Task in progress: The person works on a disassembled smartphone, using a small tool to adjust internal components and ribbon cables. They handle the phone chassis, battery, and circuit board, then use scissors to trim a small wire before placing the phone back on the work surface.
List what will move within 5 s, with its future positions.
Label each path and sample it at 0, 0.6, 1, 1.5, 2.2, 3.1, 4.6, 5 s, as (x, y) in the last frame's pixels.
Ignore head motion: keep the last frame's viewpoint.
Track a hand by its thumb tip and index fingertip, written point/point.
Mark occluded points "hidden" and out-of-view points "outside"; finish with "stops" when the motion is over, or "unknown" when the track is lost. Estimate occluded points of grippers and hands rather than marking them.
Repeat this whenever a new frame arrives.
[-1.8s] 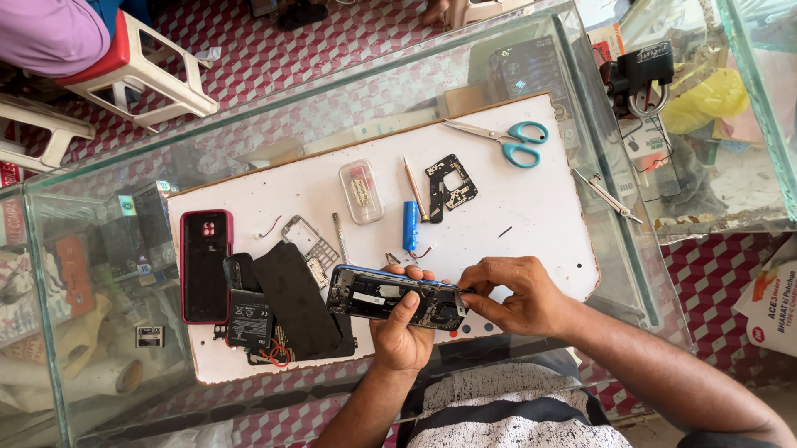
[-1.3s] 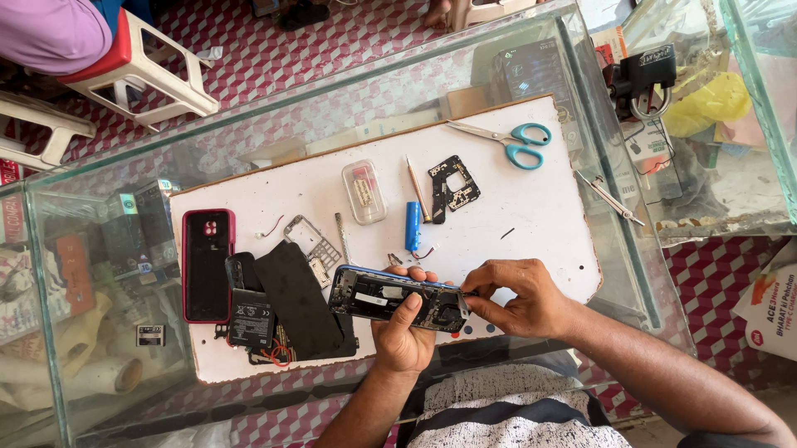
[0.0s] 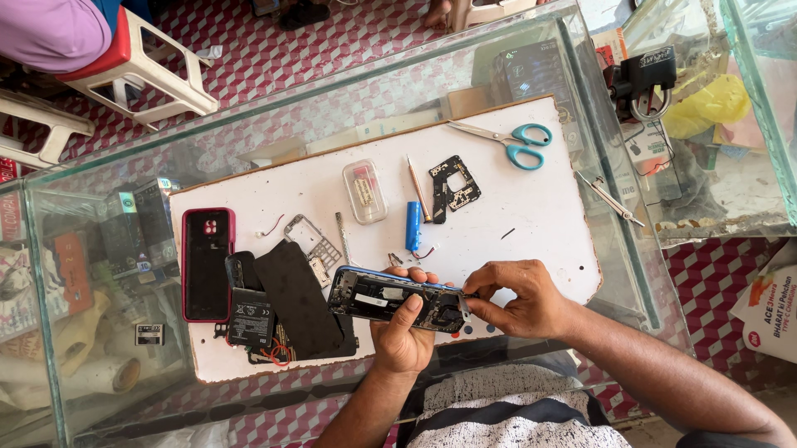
blue opened smartphone chassis: (398, 300) (405, 298) (406, 297) (408, 297) (414, 300) (390, 301) hidden (383, 297)
small thin metal tool: (463, 300) hidden hidden hidden hidden (476, 262) stops
left hand: (417, 300)/(405, 272) (426, 301)/(417, 272) (427, 302)/(418, 272) (429, 303)/(420, 273) (439, 308)/(430, 279) (406, 308)/(395, 281) unknown
right hand: (466, 307)/(469, 287) (480, 312)/(459, 283) (476, 313)/(457, 289) (476, 315)/(458, 289) (479, 304)/(468, 298) (491, 258)/(479, 255) (484, 265)/(474, 247) (487, 261)/(479, 252)

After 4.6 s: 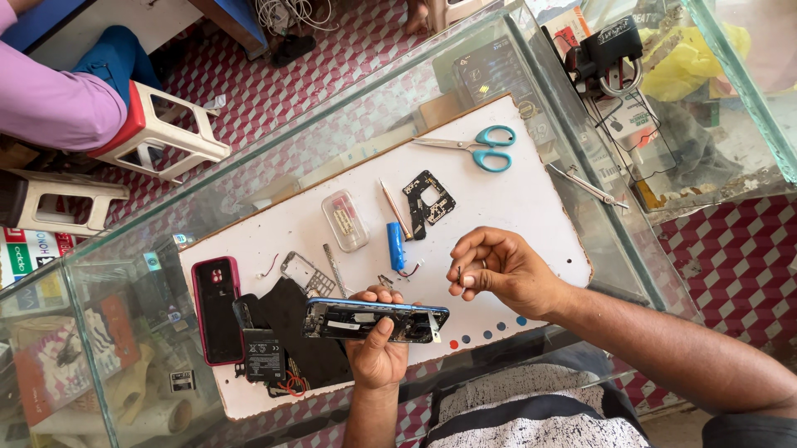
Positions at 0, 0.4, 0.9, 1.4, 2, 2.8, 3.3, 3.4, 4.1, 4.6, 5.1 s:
blue opened smartphone chassis: hidden (375, 321) (374, 322) (372, 361) (369, 365) (374, 356) (373, 358) (373, 357) (371, 351) (382, 319) (385, 301)
right hand: (467, 276)/(455, 258) (470, 271)/(462, 263) (472, 269)/(466, 262) (467, 270)/(459, 261) (459, 303)/(449, 292) (450, 326)/(436, 316) (451, 331)/(435, 319) (450, 332)/(437, 319) (448, 330)/(441, 317) (457, 321)/(451, 310) (467, 301)/(460, 289)

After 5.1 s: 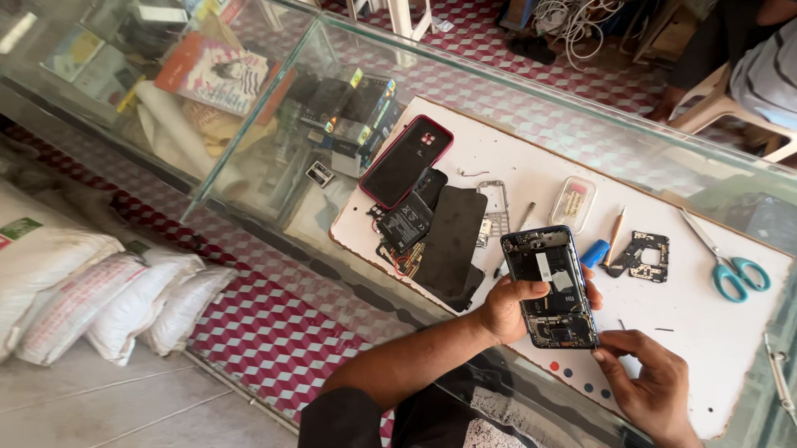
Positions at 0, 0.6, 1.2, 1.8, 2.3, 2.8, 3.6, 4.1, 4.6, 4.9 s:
blue opened smartphone chassis: (550, 287) (549, 292) (546, 291) (537, 278) (561, 288) (607, 346) (577, 365) (571, 353) (568, 347) (555, 343)
left hand: (544, 288)/(583, 276) (543, 290)/(590, 275) (542, 294)/(578, 272) (537, 285)/(553, 247) (544, 256)/(564, 218) (530, 243)/(608, 291) (608, 346)/(633, 340) (610, 366)/(617, 318) (607, 368)/(609, 314) (586, 366)/(594, 314)
right hand: (597, 352)/(600, 339) (593, 353)/(596, 342) (591, 357)/(595, 348) (610, 340)/(599, 332) (643, 318)/(626, 316) (690, 336)/(688, 324) (655, 347)/(638, 334) (645, 341)/(631, 325) (638, 340)/(625, 324) (627, 341)/(616, 324)

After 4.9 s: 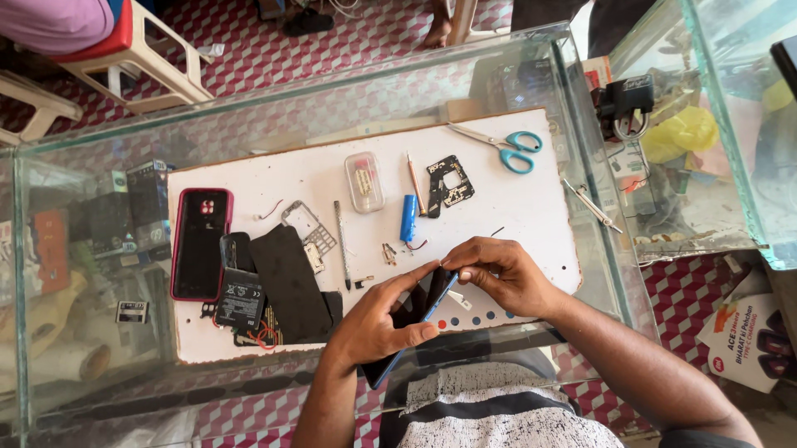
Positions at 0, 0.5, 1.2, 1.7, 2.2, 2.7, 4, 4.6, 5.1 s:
blue opened smartphone chassis: (410, 324) (403, 327) (388, 318) (385, 316) (396, 298) (391, 261) (372, 206) (399, 215) (405, 218)
left hand: (431, 334)/(434, 267) (414, 336)/(429, 278) (407, 332)/(416, 278) (400, 326)/(419, 278) (325, 257)/(414, 272) (409, 274)/(385, 227) (387, 216)/(345, 151) (407, 216)/(385, 167) (412, 218)/(398, 171)
right hand: (460, 277)/(446, 269) (457, 281)/(446, 273) (450, 293)/(441, 277) (450, 296)/(440, 282) (461, 288)/(455, 271) (446, 297)/(448, 280) (395, 271)/(392, 262) (402, 269)/(401, 284) (406, 269)/(402, 285)

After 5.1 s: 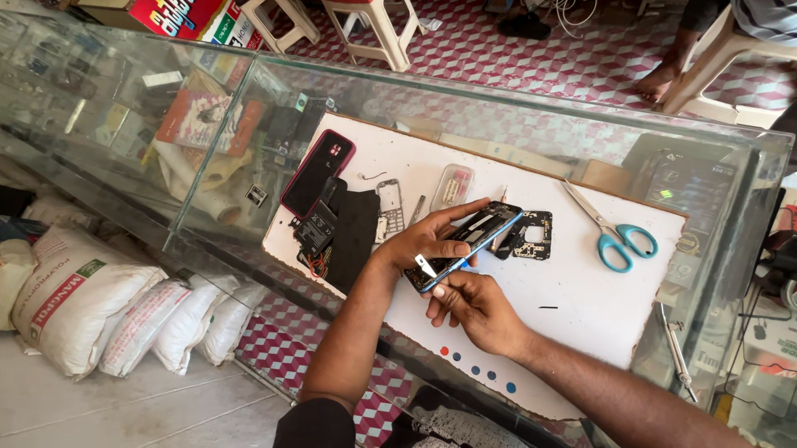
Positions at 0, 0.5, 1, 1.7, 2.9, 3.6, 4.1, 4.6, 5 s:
blue opened smartphone chassis: (464, 248) (467, 248) (466, 249) (462, 248) (459, 253) (459, 250) (453, 244) (422, 216) (423, 215)
left hand: (465, 250)/(488, 204) (468, 246)/(489, 207) (465, 246)/(492, 212) (457, 249)/(491, 216) (459, 257)/(492, 215) (461, 250)/(490, 210) (455, 248)/(476, 195) (431, 223)/(381, 149) (426, 220)/(371, 149)
right hand: (438, 289)/(429, 300) (443, 286)/(431, 298) (444, 291)/(426, 294) (437, 314)/(414, 291) (432, 328)/(410, 295) (429, 333)/(412, 294) (428, 332)/(413, 294) (441, 297)/(437, 288) (449, 292)/(447, 286)

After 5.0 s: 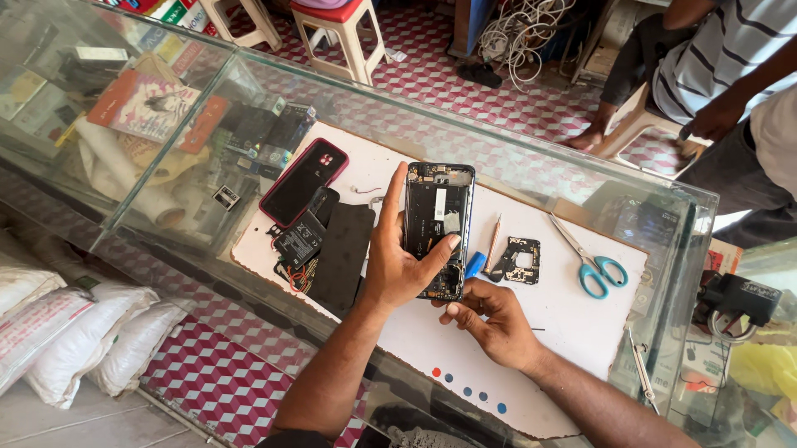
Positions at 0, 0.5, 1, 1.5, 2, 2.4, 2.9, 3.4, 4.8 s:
blue opened smartphone chassis: (438, 231) (437, 231) (443, 254) (444, 237) (443, 235) (442, 236) (442, 236) (441, 228) (440, 242)
left hand: (454, 236)/(403, 161) (450, 237)/(396, 169) (438, 258)/(437, 193) (449, 238)/(416, 184) (459, 241)/(408, 178) (460, 244)/(408, 180) (460, 243)/(409, 178) (452, 235)/(401, 178) (455, 262)/(459, 216)
right hand: (451, 311)/(446, 305) (458, 305)/(460, 294) (444, 331)/(457, 289) (459, 314)/(479, 260) (464, 315)/(481, 262) (465, 313)/(483, 264) (465, 313)/(480, 263) (475, 300)/(494, 249) (487, 288)/(497, 279)

